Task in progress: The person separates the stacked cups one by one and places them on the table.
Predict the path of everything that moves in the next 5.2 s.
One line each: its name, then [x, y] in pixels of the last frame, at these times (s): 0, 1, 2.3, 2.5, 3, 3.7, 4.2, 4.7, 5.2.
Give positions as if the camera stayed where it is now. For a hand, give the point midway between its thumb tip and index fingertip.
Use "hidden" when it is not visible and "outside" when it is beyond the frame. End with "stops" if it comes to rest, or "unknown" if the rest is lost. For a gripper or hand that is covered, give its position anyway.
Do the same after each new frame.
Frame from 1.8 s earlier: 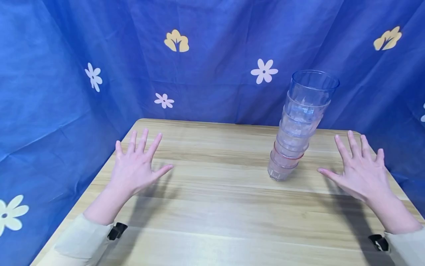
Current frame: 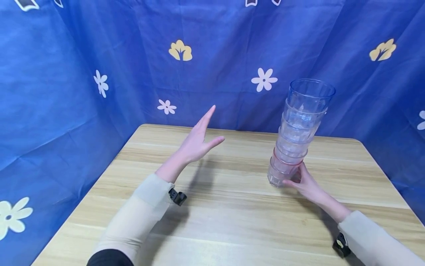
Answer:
blue-tinted transparent cup: [307, 103] [307, 103] [308, 104] [308, 103] [308, 103] [308, 83] [276, 71] [237, 113] [205, 141]
left hand: [208, 120] [259, 96] [295, 93] [295, 94] [296, 93] [291, 73] [260, 61] [222, 105] [190, 138]

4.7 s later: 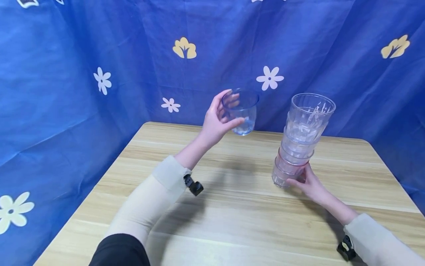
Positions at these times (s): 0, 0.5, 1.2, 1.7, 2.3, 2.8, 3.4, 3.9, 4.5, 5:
blue-tinted transparent cup: [241, 112] [209, 140] [188, 143] stops
left hand: [226, 104] [194, 136] [174, 139] [172, 137] [171, 129] [220, 126] [283, 110] [297, 112] stops

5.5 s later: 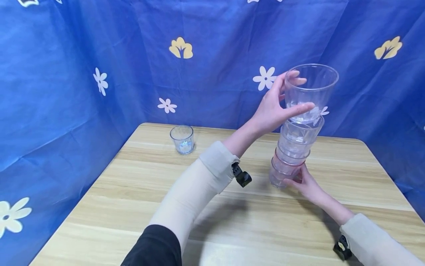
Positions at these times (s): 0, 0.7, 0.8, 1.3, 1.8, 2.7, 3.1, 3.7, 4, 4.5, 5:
clear transparent cup: [309, 92] [258, 97] [253, 104] [229, 137] [212, 145] [211, 143] [209, 142] [208, 140] stops
left hand: [295, 89] [245, 95] [240, 101] [217, 135] [200, 143] [199, 141] [197, 140] [196, 139] [195, 143] [194, 141] [232, 120]

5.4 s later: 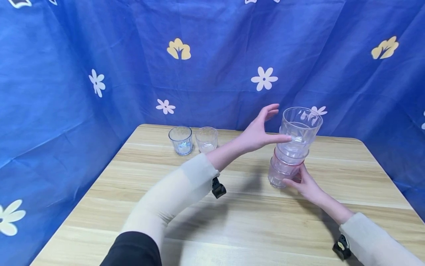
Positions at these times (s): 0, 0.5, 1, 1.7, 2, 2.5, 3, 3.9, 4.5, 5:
clear transparent cup: [299, 130] [299, 131] [299, 131] [299, 130] [299, 128] [291, 106] [251, 112] [237, 146] [233, 145] [232, 144]
left hand: [273, 121] [283, 123] [285, 126] [288, 128] [288, 126] [278, 105] [240, 111] [226, 144] [221, 144] [219, 144]

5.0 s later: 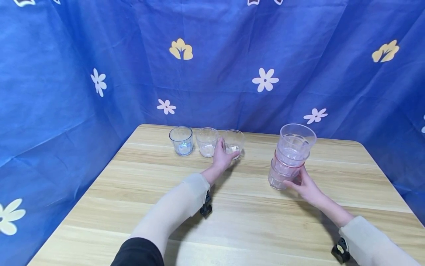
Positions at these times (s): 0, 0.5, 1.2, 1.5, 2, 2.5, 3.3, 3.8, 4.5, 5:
clear faceted cup: [295, 144] [295, 144] [295, 144] [295, 144] [295, 144] [296, 144] [297, 144] [298, 137] [272, 136] [227, 156]
left hand: [220, 144] [218, 154] [237, 146] [263, 143] [279, 140] [283, 141] [283, 141] [284, 134] [258, 134] [215, 154]

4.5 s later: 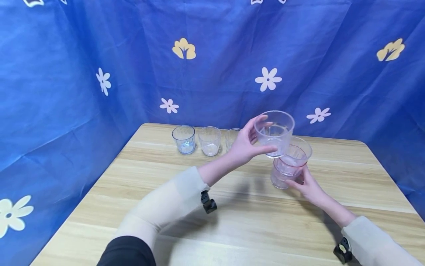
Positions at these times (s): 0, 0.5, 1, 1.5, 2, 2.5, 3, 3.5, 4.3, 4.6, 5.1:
clear faceted cup: [274, 134] [230, 155] [195, 159] [179, 159] stops
left hand: [261, 132] [218, 152] [182, 158] [165, 157] [163, 157] [164, 157] [162, 152] [181, 139] [262, 145] [274, 148] [282, 152]

